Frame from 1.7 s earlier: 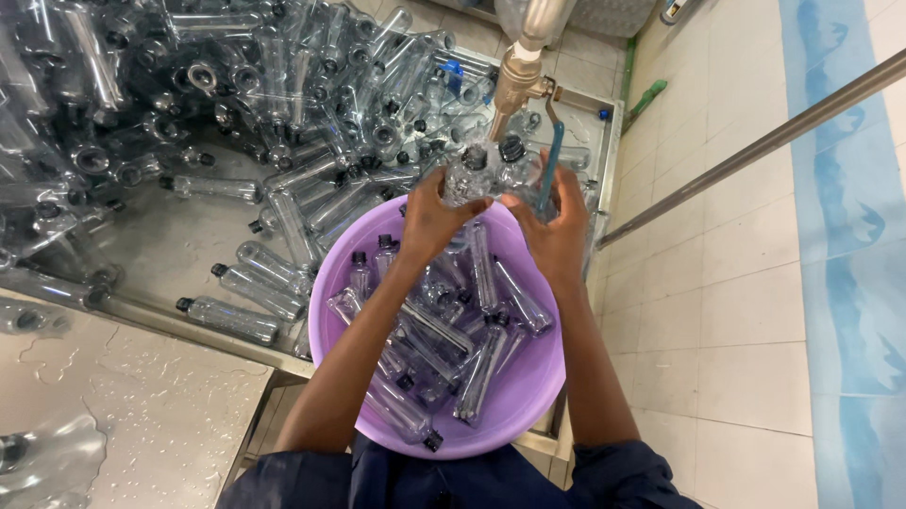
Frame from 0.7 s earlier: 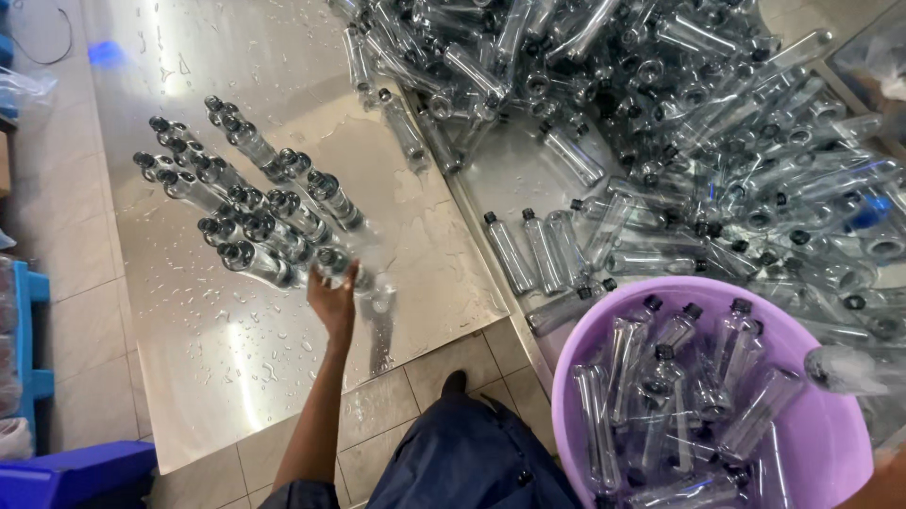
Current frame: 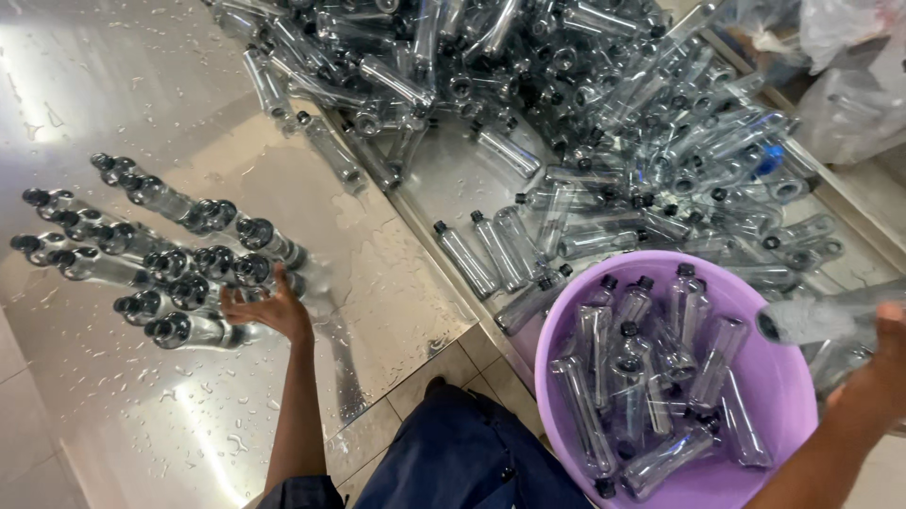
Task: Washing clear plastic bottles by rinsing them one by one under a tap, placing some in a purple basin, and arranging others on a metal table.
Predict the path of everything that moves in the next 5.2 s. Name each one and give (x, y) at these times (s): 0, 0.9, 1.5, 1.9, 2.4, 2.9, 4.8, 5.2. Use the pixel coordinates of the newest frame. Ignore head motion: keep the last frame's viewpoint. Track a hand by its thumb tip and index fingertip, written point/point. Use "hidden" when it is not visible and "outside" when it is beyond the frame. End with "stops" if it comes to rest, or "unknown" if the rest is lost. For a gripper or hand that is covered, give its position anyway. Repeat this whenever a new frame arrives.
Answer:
clear plastic bottle with black neck: (828, 317) (867, 301) (871, 284) (864, 291) (857, 287) (840, 283) (239, 311) hidden
clear plastic bottle with black neck: (742, 420) (742, 420) (742, 420) (765, 397) (879, 411) outside (809, 323) (855, 330)
left hand: (274, 262)/(216, 286) (832, 329)/(814, 237) (905, 325)/(874, 256) outside/(875, 264) (896, 324)/(861, 255) (861, 320)/(837, 259) (256, 299)/(198, 316) (485, 270)/(438, 245)
right hand: (888, 320)/(896, 322) (859, 303)/outside (764, 386)/(782, 374) (741, 404)/(786, 409) (865, 402)/outside (880, 370)/outside (851, 325)/(852, 329) (833, 334)/(893, 340)

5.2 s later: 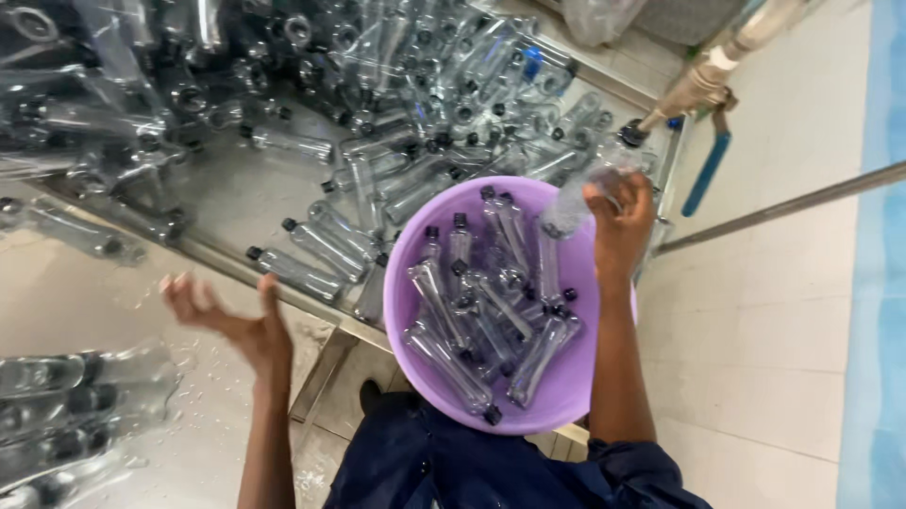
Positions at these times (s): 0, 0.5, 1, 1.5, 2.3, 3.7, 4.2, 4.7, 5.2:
clear plastic bottle with black neck: (592, 187) (587, 166) (577, 166) (571, 163) (574, 161) (190, 312) (99, 411) (78, 373) (76, 375)
clear plastic bottle with black neck: (541, 361) (541, 361) (541, 361) (586, 327) (686, 210) (572, 188) (574, 197) stops
left hand: (274, 284)/(196, 286) (606, 200)/(580, 147) (592, 192)/(560, 148) (585, 189)/(551, 151) (585, 192)/(554, 151) (230, 315)/(171, 312) (134, 395)/(75, 430) (101, 353)/(41, 390) (104, 353)/(28, 462)
right hand: (585, 195)/(622, 180) (569, 207)/(607, 178) (520, 331)/(554, 316) (586, 312)/(605, 297) (627, 226)/(674, 189) (602, 165)/(619, 167) unknown

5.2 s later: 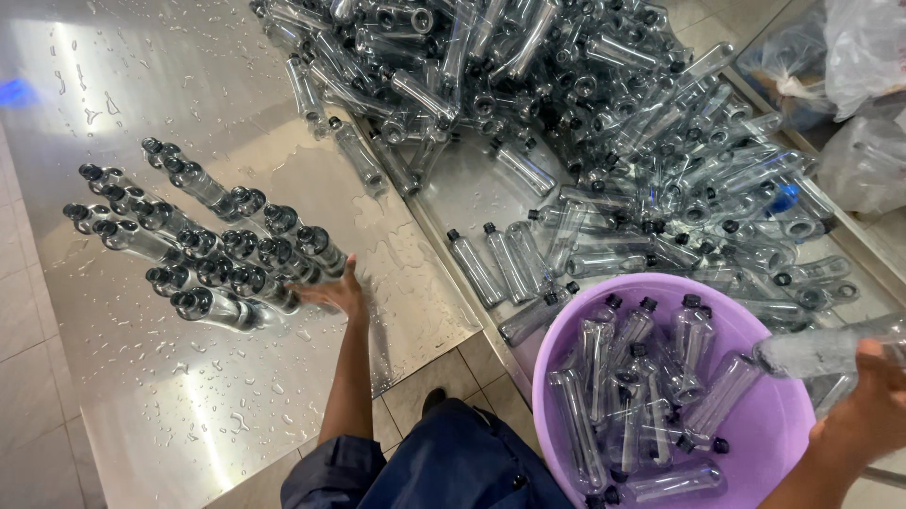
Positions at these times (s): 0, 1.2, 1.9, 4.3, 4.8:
clear plastic bottle with black neck: (828, 351) (858, 342) outside (297, 255) (291, 261)
left hand: (349, 247)/(268, 289) (602, 294)/(573, 242) (863, 366)/(843, 301) (306, 238)/(257, 254) (336, 265)/(326, 286)
right hand: (864, 340)/(874, 360) (847, 353)/outside (770, 406)/(767, 384) unknown

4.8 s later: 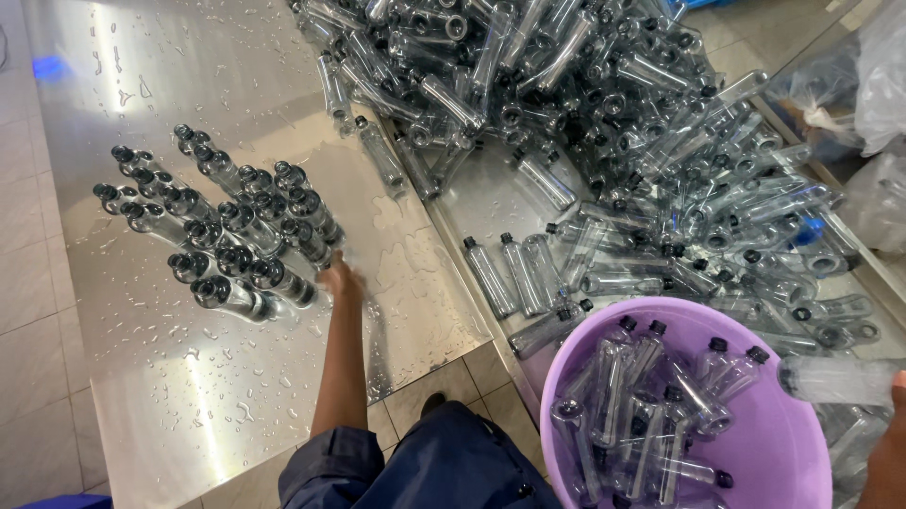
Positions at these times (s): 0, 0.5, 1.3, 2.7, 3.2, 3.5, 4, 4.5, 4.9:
clear plastic bottle with black neck: hidden (844, 375) (901, 356) (799, 328) (568, 213) (408, 224) (309, 248) (303, 248) hidden
clear plastic bottle with black neck: hidden hidden hidden outside (858, 369) (828, 382) (832, 389) (835, 390) (887, 408)
left hand: (341, 255)/(329, 275) (308, 252)/(307, 255) outside (818, 383)/(787, 330) (602, 236)/(570, 202) (435, 233)/(391, 205) (330, 237)/(275, 239) (328, 259)/(300, 277) (439, 261)/(412, 248)

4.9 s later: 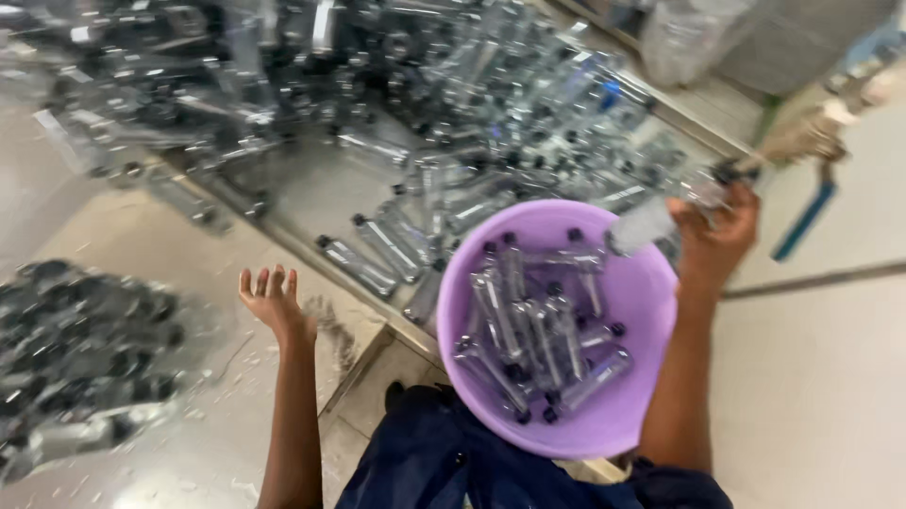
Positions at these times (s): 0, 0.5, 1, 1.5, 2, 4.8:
clear plastic bottle with black neck: (672, 211) (660, 184) (646, 182) (645, 177) (643, 177) (129, 373)
clear plastic bottle with black neck: hidden hidden (545, 302) (659, 295) (733, 223) (652, 215)
left hand: (278, 279)/(244, 280) (672, 228)/(653, 166) (656, 220)/(632, 170) (659, 215)/(632, 168) (656, 217)/(628, 170) (151, 379)/(134, 394)
right hand: (665, 204)/(727, 185) (644, 200)/(700, 170) (530, 318)/(554, 283) (663, 288)/(690, 261) (701, 237)/(764, 205) (685, 204)/(698, 198)

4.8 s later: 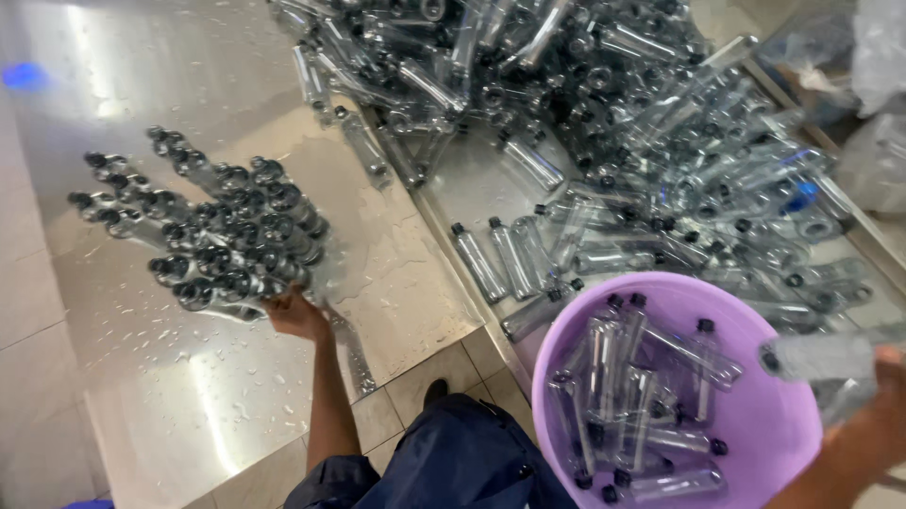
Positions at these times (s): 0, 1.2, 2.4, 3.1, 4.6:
clear plastic bottle with black neck: (828, 355) (853, 317) (832, 310) (678, 256) (325, 239)
clear plastic bottle with black neck: hidden hidden outside (843, 340) (873, 348)
left hand: (294, 286)/(280, 293) (862, 374)/(844, 304) (838, 368)/(820, 312) (689, 306)/(666, 260) (351, 230)/(291, 247)
right hand: (881, 361)/(902, 362) (658, 443)/(635, 425) (870, 394)/outside (841, 340)/(903, 340) (881, 355)/outside

